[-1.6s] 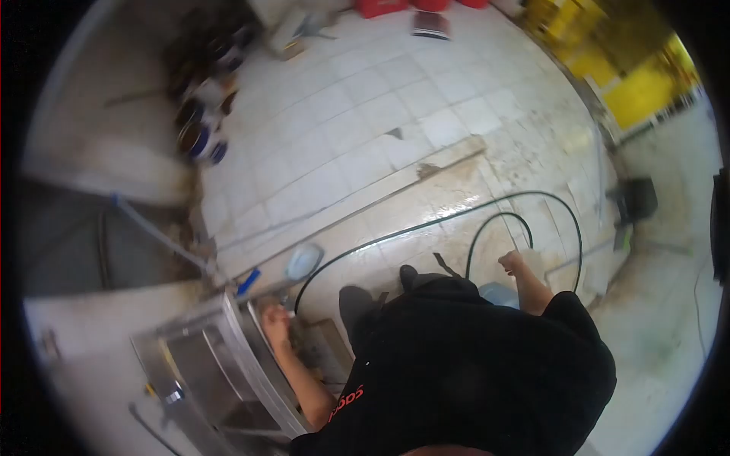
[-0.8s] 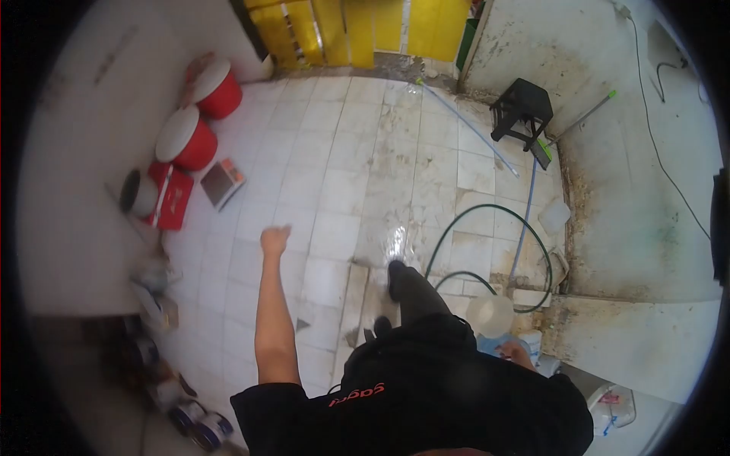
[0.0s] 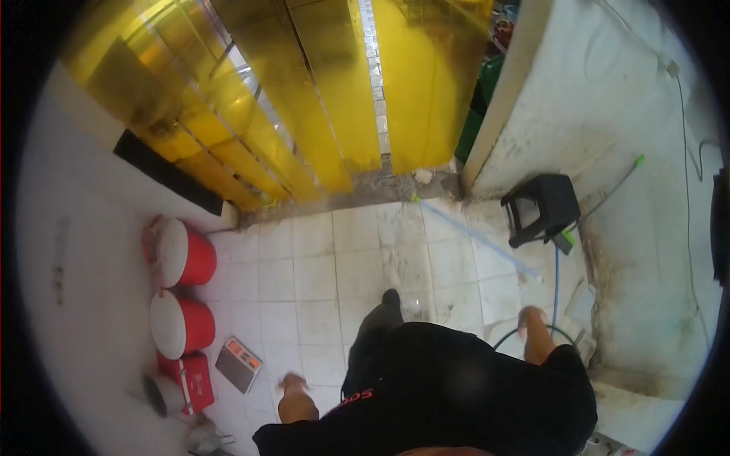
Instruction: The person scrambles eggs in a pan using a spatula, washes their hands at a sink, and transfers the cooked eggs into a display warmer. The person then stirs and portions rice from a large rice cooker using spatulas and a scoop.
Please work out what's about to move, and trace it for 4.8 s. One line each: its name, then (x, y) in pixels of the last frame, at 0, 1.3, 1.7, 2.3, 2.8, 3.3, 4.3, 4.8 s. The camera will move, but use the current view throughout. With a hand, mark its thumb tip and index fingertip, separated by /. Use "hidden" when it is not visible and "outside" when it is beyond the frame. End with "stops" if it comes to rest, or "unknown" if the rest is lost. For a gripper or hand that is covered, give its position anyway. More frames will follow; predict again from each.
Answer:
left hand: (288, 354)/(282, 354) (391, 16)/(390, 21) (442, 2)/(444, 4) outside outside outside outside outside
right hand: (507, 298)/(507, 291) (436, 12)/(439, 15) outside outside outside outside outside outside

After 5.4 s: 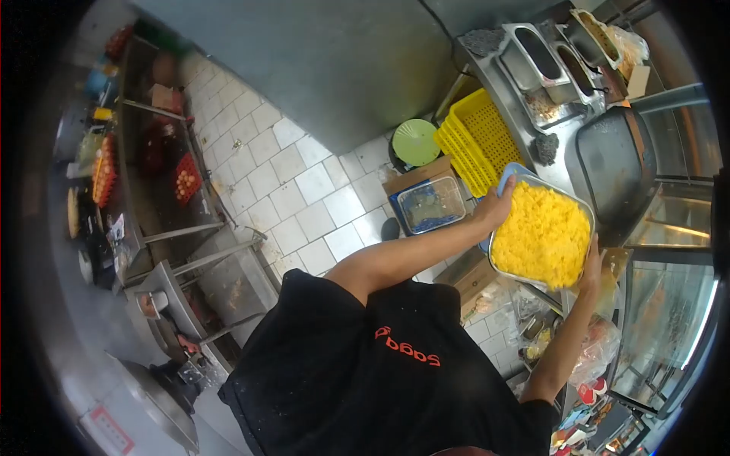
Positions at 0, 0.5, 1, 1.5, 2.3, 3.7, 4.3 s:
metal tray of scrambled eggs with blue lid underneath: (542, 234) (548, 207) (554, 211) (560, 207) (590, 195) (600, 187) (600, 187)
transparent dark-rimmed food cover: (614, 169) (614, 169) (609, 155) (607, 153) (631, 158) stops
left hand: (509, 180)/(502, 191) (506, 181)/(516, 186) (507, 201)/(504, 201) (514, 204)/(515, 203) (569, 177)/(549, 168) (519, 141)/(505, 130) (478, 14)/(473, 11)
right hand: (594, 237)/(578, 233) (589, 176)/(584, 184) (639, 146)/(642, 150) (635, 144)/(637, 147) (675, 142)/(674, 144) (674, 136)/(673, 140) (670, 142)/(668, 144)

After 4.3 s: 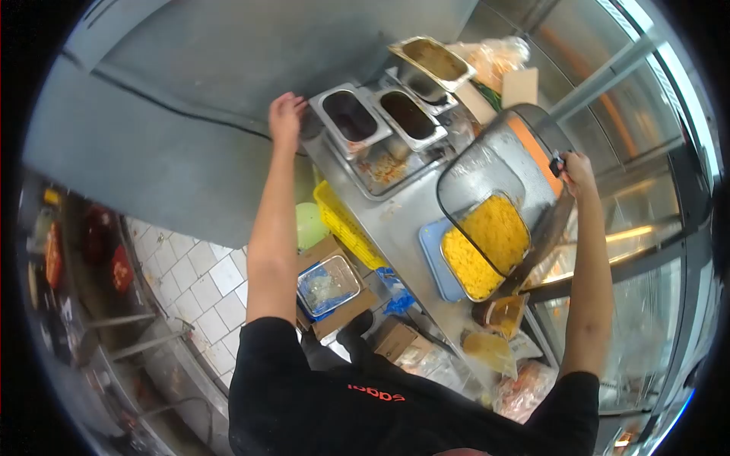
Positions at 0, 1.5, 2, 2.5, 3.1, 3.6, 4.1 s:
transparent dark-rimmed food cover: (506, 192) (468, 231) (467, 232) (467, 232) hidden hidden hidden
left hand: (291, 99)/(290, 96) (391, 261)/(387, 255) (257, 326)/(247, 321) (204, 366)/(199, 371) (130, 308)/(133, 312) (60, 267)/(63, 270) unknown
right hand: (563, 152)/(560, 155) (527, 191)/(526, 192) (469, 215)/(465, 215) (271, 320)/(275, 321) (143, 237)/(147, 240) (42, 247)/(44, 244) (36, 249)/(36, 250)

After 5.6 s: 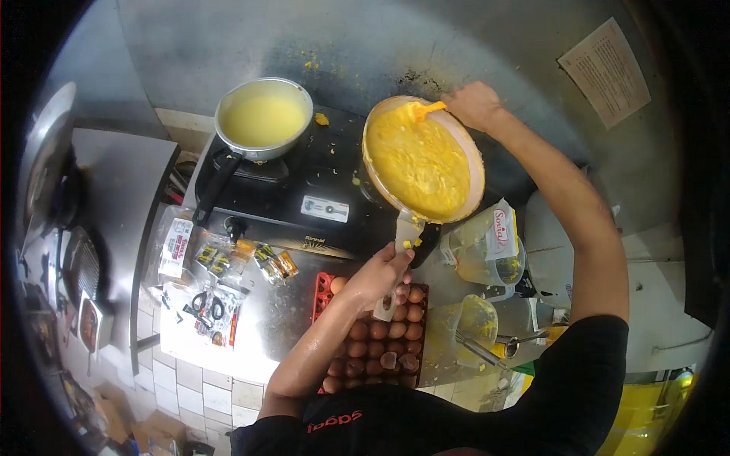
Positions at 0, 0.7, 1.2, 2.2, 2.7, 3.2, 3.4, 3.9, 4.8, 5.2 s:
orange-yellow spatula: (429, 109) (426, 156) (409, 184) (449, 151) (419, 154) (416, 178) (424, 160) (461, 162) (434, 201) (454, 171)
right hand: (458, 109)/(459, 107) (474, 140)/(469, 133) (450, 199)/(455, 199) (470, 166)/(472, 167) (441, 168)/(448, 177) (454, 202)/(454, 202) (459, 186)/(456, 186) (480, 175)/(481, 178) (472, 224)/(471, 223) (479, 192)/(480, 193)

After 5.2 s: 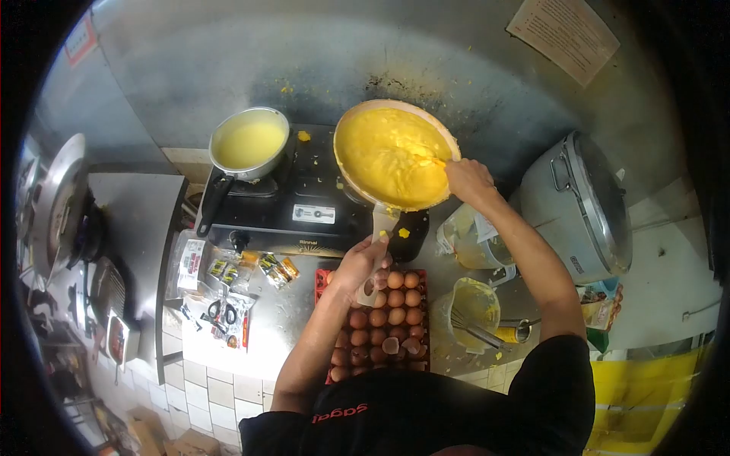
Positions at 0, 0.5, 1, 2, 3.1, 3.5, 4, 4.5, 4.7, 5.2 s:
orange-yellow spatula: (430, 161) (428, 174) (418, 187) (415, 193) (409, 194) (428, 177) (444, 145) (432, 186) (409, 182) (388, 146)
right hand: (452, 174)/(456, 176) (445, 181)/(452, 184) (444, 204)/(449, 197) (447, 219)/(446, 215) (440, 201)/(448, 202) (463, 187)/(465, 187) (464, 148)/(471, 150) (454, 179)/(467, 188) (429, 176)/(438, 188) (410, 152)/(417, 157)

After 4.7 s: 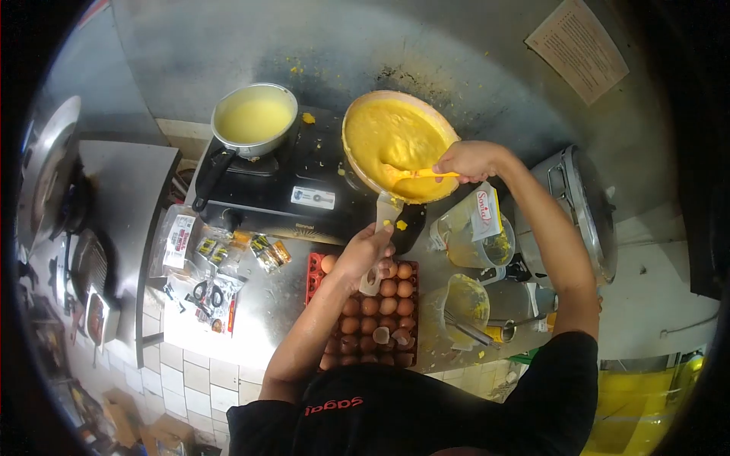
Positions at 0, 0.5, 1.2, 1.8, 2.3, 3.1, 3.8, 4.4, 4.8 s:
orange-yellow spatula: (417, 174) (396, 137) (435, 157) (403, 182) (437, 151) (431, 189) (459, 162) (451, 142) (390, 101)
right hand: (438, 171)/(444, 183) (418, 146)/(424, 151) (445, 157)/(451, 171) (424, 191)/(431, 195) (454, 163)/(460, 170) (457, 197)/(466, 200) (473, 167)/(486, 179) (491, 152)/(481, 139) (430, 99)/(414, 91)

